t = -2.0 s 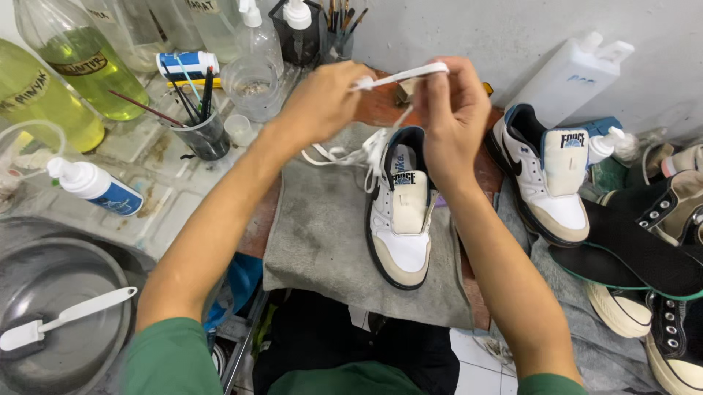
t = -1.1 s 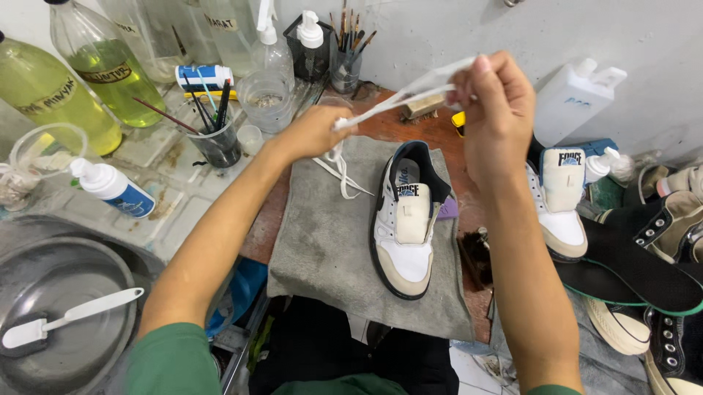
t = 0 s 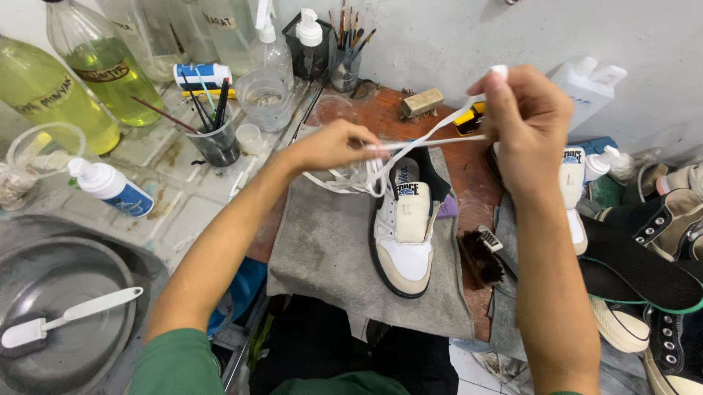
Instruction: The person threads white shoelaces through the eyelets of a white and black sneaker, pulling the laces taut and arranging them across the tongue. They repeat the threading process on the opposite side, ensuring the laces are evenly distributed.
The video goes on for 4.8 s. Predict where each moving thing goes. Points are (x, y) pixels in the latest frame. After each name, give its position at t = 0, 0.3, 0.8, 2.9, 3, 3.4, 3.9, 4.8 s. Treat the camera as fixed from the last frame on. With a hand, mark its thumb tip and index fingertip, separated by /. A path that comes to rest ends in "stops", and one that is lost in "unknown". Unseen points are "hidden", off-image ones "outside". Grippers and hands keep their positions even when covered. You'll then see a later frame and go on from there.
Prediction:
white shoelace: (423, 140) (426, 130) (465, 155) (487, 207) (474, 197) (460, 148) (443, 122) (446, 273)
white shoelace: (351, 178) (337, 152) (347, 181) (338, 157) stops
left hand: (385, 157)/(388, 161) (346, 91)/(347, 115) (386, 144)/(392, 122) (351, 107)/(344, 121) (360, 76)/(346, 108) (451, 166)/(457, 159) (319, 62)/(322, 85) (455, 224)/(468, 220)
right hand: (492, 76)/(473, 94) (511, 81)/(498, 98) (580, 83)/(553, 98) unknown

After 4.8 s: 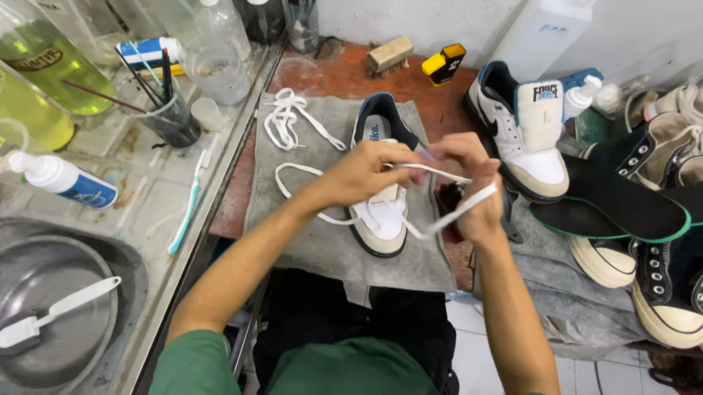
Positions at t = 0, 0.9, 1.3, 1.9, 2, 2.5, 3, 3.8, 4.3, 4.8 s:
white and black sneaker: (380, 184) (380, 184) (380, 184) (386, 173) (385, 175) (385, 173) (380, 171) stops
white shoelace: (412, 225) (410, 216) (415, 225) (407, 210) (403, 209) (403, 206) (350, 209) (340, 199) (342, 217) (347, 224)
left hand: (418, 173)/(432, 167) (393, 165)/(410, 160) (408, 192)/(410, 183) (393, 190)/(393, 184) (393, 191)/(394, 185) (397, 192)/(395, 187) (366, 156)/(374, 143) (332, 176)/(336, 163) (362, 199)/(366, 193) (359, 200)/(363, 197)
right hand: (505, 163)/(430, 146) (445, 196)/(439, 194) (411, 196)/(409, 179) (416, 199)/(414, 198) (415, 198)/(412, 199) (408, 197)/(404, 171) (387, 181)/(395, 179) (374, 194)/(369, 188) (371, 198)/(369, 191) (373, 200)/(372, 193)

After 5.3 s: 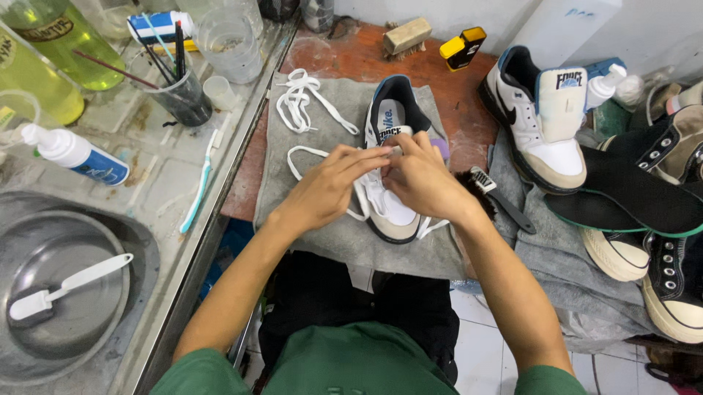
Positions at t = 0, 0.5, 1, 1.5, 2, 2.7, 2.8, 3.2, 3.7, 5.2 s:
white and black sneaker: (392, 160) (399, 161) (396, 162) (396, 162) (403, 149) (415, 78) (394, 66) (333, 57) (296, 30) (298, 41)
white shoelace: (362, 206) (428, 206) (427, 207) (381, 209) (381, 180) (454, 129) (470, 123) (478, 126) (443, 134) (465, 139)
left hand: (352, 177)/(386, 169) (392, 185)/(393, 168) (396, 165)/(395, 163) (400, 166)/(399, 164) (377, 144)/(372, 144) (418, 130)/(398, 82) (392, 117)/(378, 70) (328, 99)/(312, 44) (295, 59)/outside (294, 75)/(272, 29)
right hand: (391, 188)/(390, 180) (420, 159)/(420, 156) (410, 171)/(407, 166) (401, 162)/(403, 157) (435, 132)/(429, 132) (546, 104)/(540, 107) (591, 105)/(590, 103) (700, 134)/outside (630, 142)/(622, 141) (679, 144)/(676, 152)

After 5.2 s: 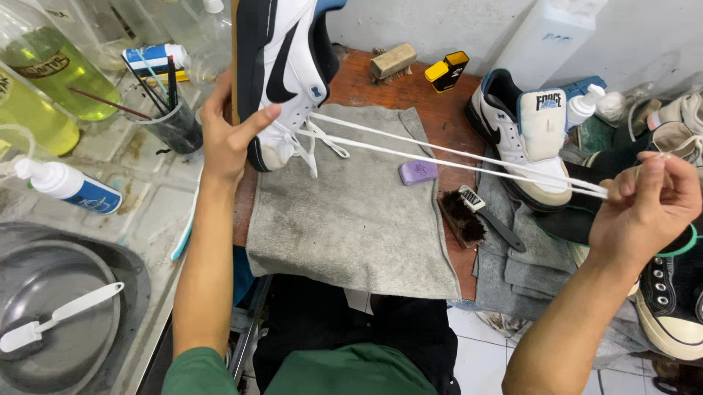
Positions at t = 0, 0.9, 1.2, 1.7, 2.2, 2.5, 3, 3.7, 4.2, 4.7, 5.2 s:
white and black sneaker: (280, 71) (274, 84) (285, 86) (337, 85) (361, 94) (362, 93) (358, 98) (360, 126) (361, 162) (349, 166) (367, 167)
white shoelace: (450, 157) (454, 163) (422, 202) (372, 201) (375, 201) (392, 203) (449, 168) (413, 221) (411, 212) (373, 199) (409, 216)
left hand: (277, 104)/(255, 61) (273, 129)/(252, 90) (283, 120)/(266, 84) (335, 130)/(307, 82) (351, 141)/(324, 85) (351, 142)/(330, 89) (345, 139)/(334, 99) (342, 128)/(345, 113) (345, 143)/(335, 129) (340, 176)/(348, 153) (352, 179)/(359, 169)
right hand: (653, 159)/(651, 167) (660, 150)/(651, 155) (582, 167)/(582, 171) (378, 171)/(378, 162) (367, 163)/(366, 176) (389, 169)/(390, 185) (491, 158)/(490, 187) (513, 179)/(471, 160) (423, 160)/(406, 168) (362, 190)/(373, 188) (387, 160)/(393, 177)

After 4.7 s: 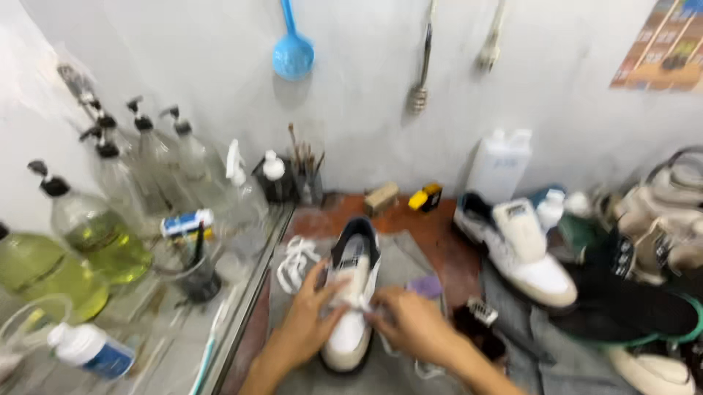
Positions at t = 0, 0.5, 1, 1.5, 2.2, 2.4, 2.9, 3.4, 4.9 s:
white and black sneaker: (351, 294) (367, 293) (366, 293) (366, 292) (366, 293) (366, 293) (377, 284) (345, 242) (330, 206)
white shoelace: (379, 324) (415, 337) (409, 331) (411, 327) (422, 326) (423, 325) (418, 309) (411, 313) (390, 270)
left hand: (345, 305)/(349, 281) (356, 306)/(360, 295) (349, 299)/(354, 295) (350, 307)/(360, 284) (367, 302)/(366, 266) (367, 297)/(328, 254) (354, 271)/(340, 263) (337, 257)/(329, 229) (325, 228)/(311, 193)
right hand: (367, 316)/(377, 312) (384, 283)/(392, 298) (380, 304)/(372, 292) (407, 283)/(401, 274) (425, 276)/(415, 257) (446, 256)/(436, 235) (409, 275)/(405, 273) (463, 242)/(459, 241) (443, 295)/(454, 309)

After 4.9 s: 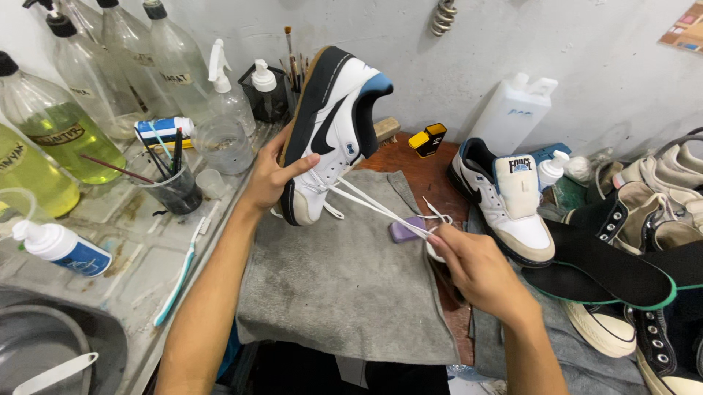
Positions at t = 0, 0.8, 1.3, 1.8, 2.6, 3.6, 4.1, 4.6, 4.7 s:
white and black sneaker: (330, 132) (318, 113) (316, 92) (316, 94) (322, 90) (304, 88) (302, 74) (321, 105) (326, 111)
white shoelace: (384, 210) (395, 245) (445, 220) (480, 203) (445, 107) (517, 63) (330, 213) (361, 223) (363, 225)
left hand: (321, 156)/(309, 114) (301, 124)/(305, 104) (299, 94)/(300, 84) (299, 96)/(304, 83) (308, 95)/(308, 80) (285, 92)/(284, 72) (294, 104)/(262, 56) (309, 134)/(291, 86) (313, 139)/(294, 91)
right hand: (435, 240)/(443, 255) (480, 374)/(507, 384) unknown

